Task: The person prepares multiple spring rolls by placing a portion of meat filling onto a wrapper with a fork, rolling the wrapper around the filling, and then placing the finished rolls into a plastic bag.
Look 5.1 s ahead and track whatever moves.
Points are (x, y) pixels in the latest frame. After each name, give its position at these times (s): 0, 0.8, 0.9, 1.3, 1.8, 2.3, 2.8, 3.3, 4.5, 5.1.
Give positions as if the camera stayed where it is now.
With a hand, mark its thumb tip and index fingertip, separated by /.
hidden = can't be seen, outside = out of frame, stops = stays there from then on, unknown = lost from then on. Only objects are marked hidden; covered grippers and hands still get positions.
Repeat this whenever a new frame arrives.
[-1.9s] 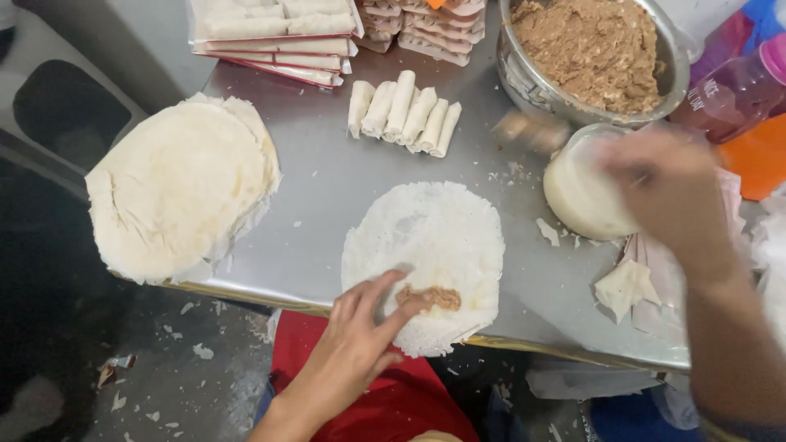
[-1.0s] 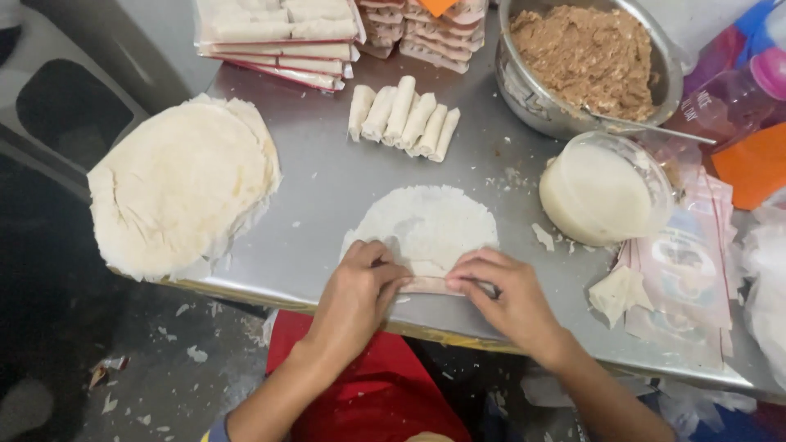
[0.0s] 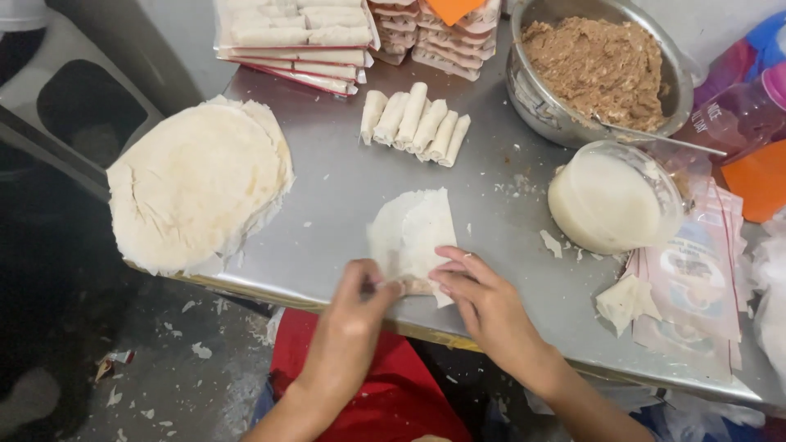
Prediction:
orange plastic sheet: (454, 9) (454, 9) (454, 9) (454, 9) (454, 9) (454, 9) (454, 9) (454, 9) (454, 9) outside
spring roll (wrapper with meat filling): (414, 255) (430, 246) (432, 242) (428, 235) (426, 220) (424, 205) (439, 191) (421, 267) (430, 151) (388, 240)
left hand: (401, 297)/(402, 302) (427, 276)/(429, 268) (426, 260)/(425, 257) (414, 246)/(414, 246) (403, 216)/(404, 215) (401, 197)/(404, 195) (433, 200)/(433, 186) (484, 303)/(481, 249) (403, 159)/(400, 143) (377, 250)/(380, 233)
right hand: (451, 289)/(429, 278) (444, 269)/(444, 268) (436, 251)/(435, 253) (444, 240)/(440, 247) (443, 209)/(440, 217) (443, 196)/(442, 200) (451, 187)/(447, 188) (513, 153)/(504, 141) (448, 196)/(485, 126) (431, 42)/outside

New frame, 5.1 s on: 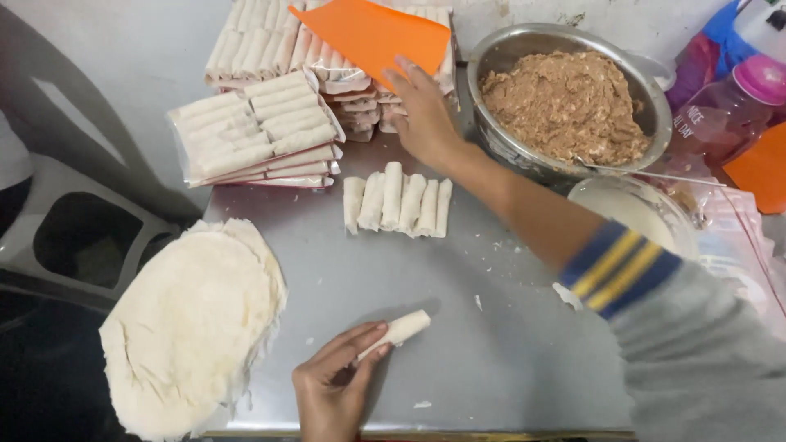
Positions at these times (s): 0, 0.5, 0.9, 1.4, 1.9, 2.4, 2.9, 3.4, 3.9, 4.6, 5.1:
orange plastic sheet: (378, 37) (403, 272) (480, 376) stops
spring roll (wrapper with meat filling): (395, 334) (260, 340) (363, 330) (421, 327) (426, 359) (426, 356) (428, 354) (424, 361) (420, 358) (410, 355) (424, 355)
spring roll: (413, 203) (413, 203) (413, 203) (430, 228) (421, 336) (421, 338) (420, 339) (414, 342) stops
spring roll: (429, 207) (429, 207) (429, 207) (429, 207) (429, 207) (422, 202) (456, 399) (434, 380) stops
left hand: (386, 348)/(386, 328) (248, 361)/(241, 340) (340, 341)/(349, 311) (402, 340)/(406, 318) (431, 372)/(422, 322) (426, 360)/(421, 323) (423, 360)/(423, 324) (403, 351)/(416, 340) (394, 369)/(395, 351) (392, 359)/(395, 346) (408, 362)/(407, 343)
right hand: (394, 115)/(385, 69) (515, 308)/(501, 300) (471, 243)/(451, 235) (441, 229)/(438, 211) (441, 361)/(440, 349) (409, 213)/(433, 172) (482, 389)/(466, 381) (475, 391)/(460, 371) (576, 271)/(588, 226) (444, 361)/(415, 361) (443, 344)/(435, 343)

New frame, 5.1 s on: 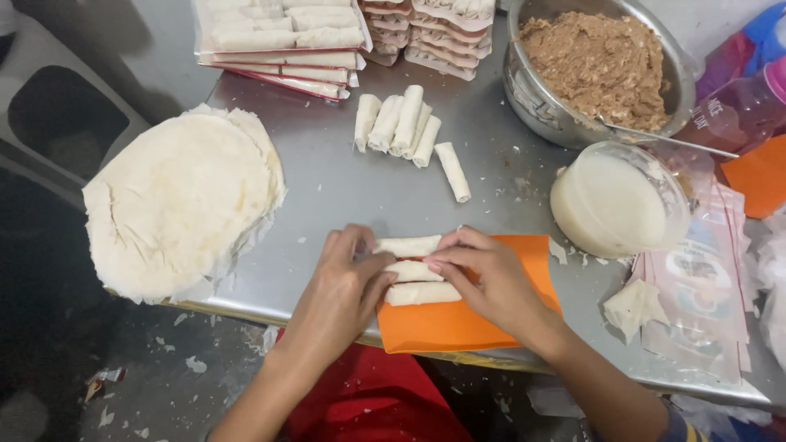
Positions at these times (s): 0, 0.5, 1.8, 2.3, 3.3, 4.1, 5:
orange plastic sheet: (467, 295) (467, 295) (467, 295) (467, 295) (467, 295) (467, 295) (444, 266)
spring roll (wrapper with meat filling): (411, 271) (415, 270) (412, 256) (412, 256) (412, 256) (410, 241) (400, 229)
spring roll: (408, 247) (408, 247) (408, 247) (408, 247) (408, 247) (411, 222) (396, 213)
spring roll: (422, 293) (423, 295) (419, 273) (419, 273) (419, 273) (410, 258) (402, 246)
spring roll: (453, 172) (453, 172) (429, 301) (422, 297) (422, 297) (410, 278) (402, 263)
spring roll: (386, 123) (386, 123) (386, 123) (404, 187) (444, 325) (412, 297) (401, 279)
spring roll: (407, 119) (407, 119) (407, 119) (408, 115) (484, 291) (418, 317) (391, 296)
spring roll: (366, 120) (366, 120) (366, 120) (366, 120) (366, 120) (366, 120) (451, 211)
left hand: (394, 276)/(396, 259) (392, 266)/(399, 265) (408, 277)/(396, 251) (362, 125)/(371, 90) (432, 340)/(428, 314) (372, 229)/(374, 193) (383, 228)/(388, 203)
right hand: (431, 264)/(422, 266) (436, 305)/(432, 294) (453, 300)/(446, 280) (400, 147)/(372, 117) (499, 311)/(499, 286) (445, 233)/(421, 205) (457, 223)/(463, 203)

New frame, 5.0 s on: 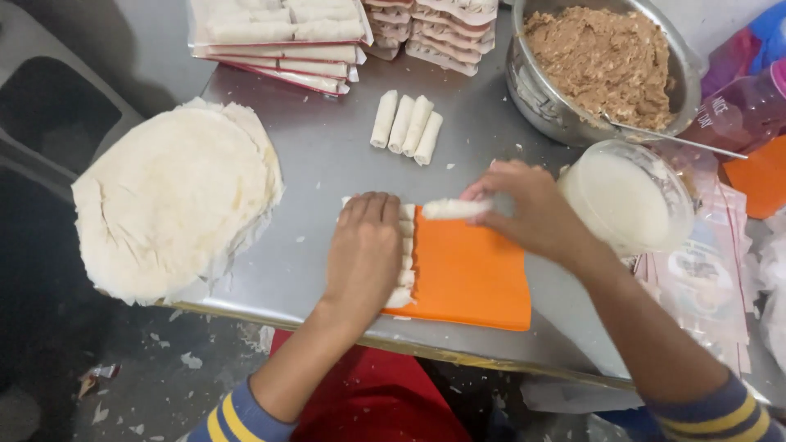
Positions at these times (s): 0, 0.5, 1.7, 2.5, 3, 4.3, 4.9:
orange plastic sheet: (448, 266) (430, 269) (430, 269) (430, 269) (425, 252) (416, 229) (416, 228)
spring roll (wrapper with meat filling): (403, 228) hidden (328, 232) (328, 232) (324, 220) (324, 207) (325, 204)
spring roll: (400, 212) (343, 214) (343, 214) (343, 214) (333, 203) (334, 190) (334, 188)
spring roll: (405, 246) hidden (321, 251) (321, 251) (316, 238) hidden (321, 221)
spring roll: (405, 263) hidden (316, 271) (316, 271) hidden hidden hidden
spring roll: (395, 297) (375, 310) (375, 310) (375, 310) (372, 292) (368, 275) (366, 275)
spring roll: (456, 210) (429, 238) (433, 231) (423, 220) (417, 196) (419, 183) (420, 181)
spring roll: (429, 138) (429, 138) (434, 254) (432, 239) (414, 213) (425, 201) (429, 197)
spring roll: (416, 125) (416, 125) (416, 125) (440, 178) (421, 229) (423, 218) (428, 214)
spring roll: (400, 124) (400, 124) (400, 124) (400, 124) (400, 124) (443, 236) (427, 232)
spring roll: (384, 119) (384, 119) (384, 119) (384, 119) (384, 119) (447, 257) (433, 260)
left hand: (386, 227)/(391, 202) (372, 247)/(400, 218) (405, 257)/(410, 240) (406, 244)/(405, 223) (424, 241)/(405, 211) (410, 224)/(415, 188) (424, 261)/(421, 226)
right hand: (462, 222)/(468, 202) (427, 109)/(424, 114) (440, 241)/(440, 226) (450, 173)/(441, 164) (421, 242)/(424, 228) (458, 243)/(457, 222) (450, 272)/(455, 231)

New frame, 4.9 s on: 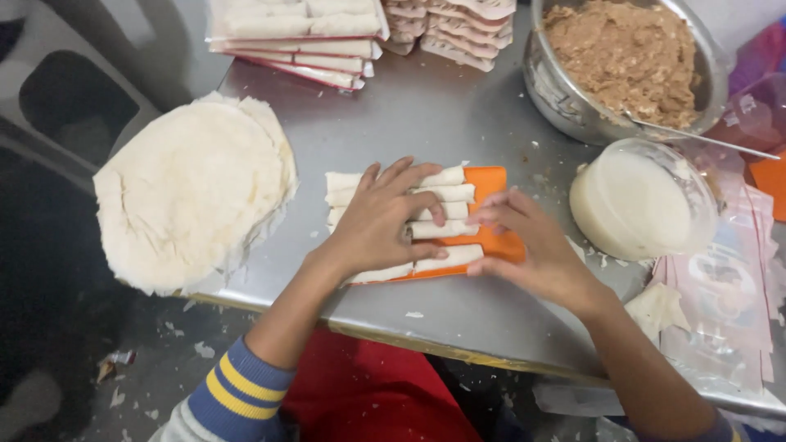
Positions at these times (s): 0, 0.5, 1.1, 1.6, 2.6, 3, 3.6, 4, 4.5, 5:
orange plastic sheet: (432, 225) (432, 225) (432, 225) (444, 160) (456, 138) stops
spring roll (wrapper with meat filling): (341, 198) (341, 198) (341, 198) (383, 129) (394, 106) stops
spring roll: (350, 182) (350, 182) (350, 182) (384, 112) (395, 94) stops
spring roll: (336, 216) (336, 216) (359, 176) (378, 142) (392, 119) stops
spring roll: hidden hidden hidden (376, 154) (393, 133) stops
spring roll: hidden hidden hidden (379, 166) (393, 147) stops
spring roll: (379, 271) (379, 271) (379, 271) (383, 182) (395, 163) stops
spring roll: (436, 178) (436, 178) (437, 177) (447, 118) (457, 100) stops
spring roll: (443, 194) (443, 194) (438, 193) (452, 133) (459, 114) stops
spring roll: (442, 211) (442, 211) (437, 210) (443, 184) (456, 127) stops
spring roll: (443, 228) (447, 226) (441, 227) (447, 199) (460, 141) stops
spring roll: (448, 257) (447, 259) (445, 244) (450, 216) (460, 156) stops
stack of round wrappers: (194, 193) (194, 193) (194, 193) (202, 195) (387, 287) (443, 271) (117, 132) (232, 210) stops
thin stack of round wrappers: hidden hidden hidden hidden hidden hidden (472, 287) (450, 285) (484, 291) (463, 287)
left hand: (439, 258)/(437, 222) (432, 235)/(433, 219) (411, 189)/(437, 161) (133, 180)/(102, 168) (426, 421)/(430, 394) (470, 411)/(384, 261) (175, 278)/(160, 207) (318, 270)/(316, 238) (417, 306)/(420, 281) (400, 312)/(417, 283)
right hand: (465, 269)/(471, 228) (468, 264)/(471, 254) (467, 190)/(454, 141) (397, 190)/(390, 141) (453, 270)/(416, 256) (514, 346)/(448, 298) (568, 268)/(545, 242) (433, 389)/(415, 308) (589, 275)/(601, 236) (453, 372)/(427, 345)

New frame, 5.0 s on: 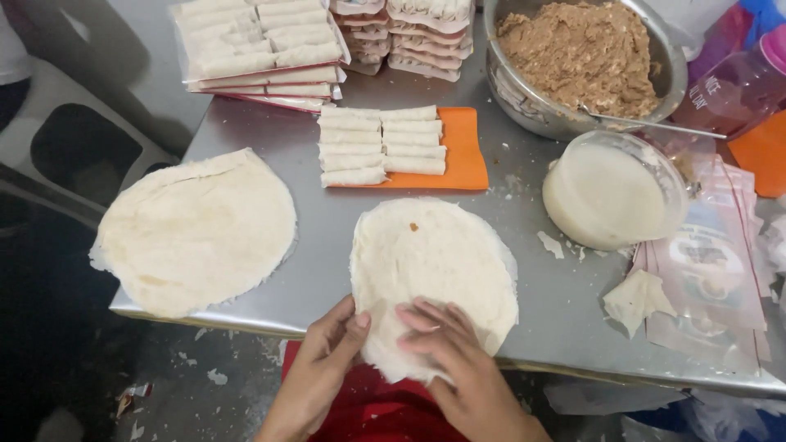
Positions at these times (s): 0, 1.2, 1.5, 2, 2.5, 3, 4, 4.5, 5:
thin stack of round wrappers: (432, 286) (438, 272) (436, 293) (467, 297) (488, 302) (459, 301) (233, 245) (220, 243) (220, 243)
single round wrapper: hidden hidden hidden hidden hidden hidden (636, 280) (461, 273) (442, 279)
left hand: (369, 315)/(390, 287) (397, 332)/(390, 278) (370, 299)/(390, 288) (300, 262)/(292, 297) (136, 232)/(105, 214) (432, 373)/(433, 337) (195, 236)/(179, 224) (445, 293)/(446, 272) (453, 370)/(470, 297)
right hand: (430, 370)/(400, 345) (408, 317)/(406, 318) (445, 296)/(427, 286) (536, 285)/(524, 266) (550, 287)/(552, 267) (460, 337)/(449, 336) (629, 307)/(648, 264) (611, 189)/(586, 171) (452, 262)/(424, 231)

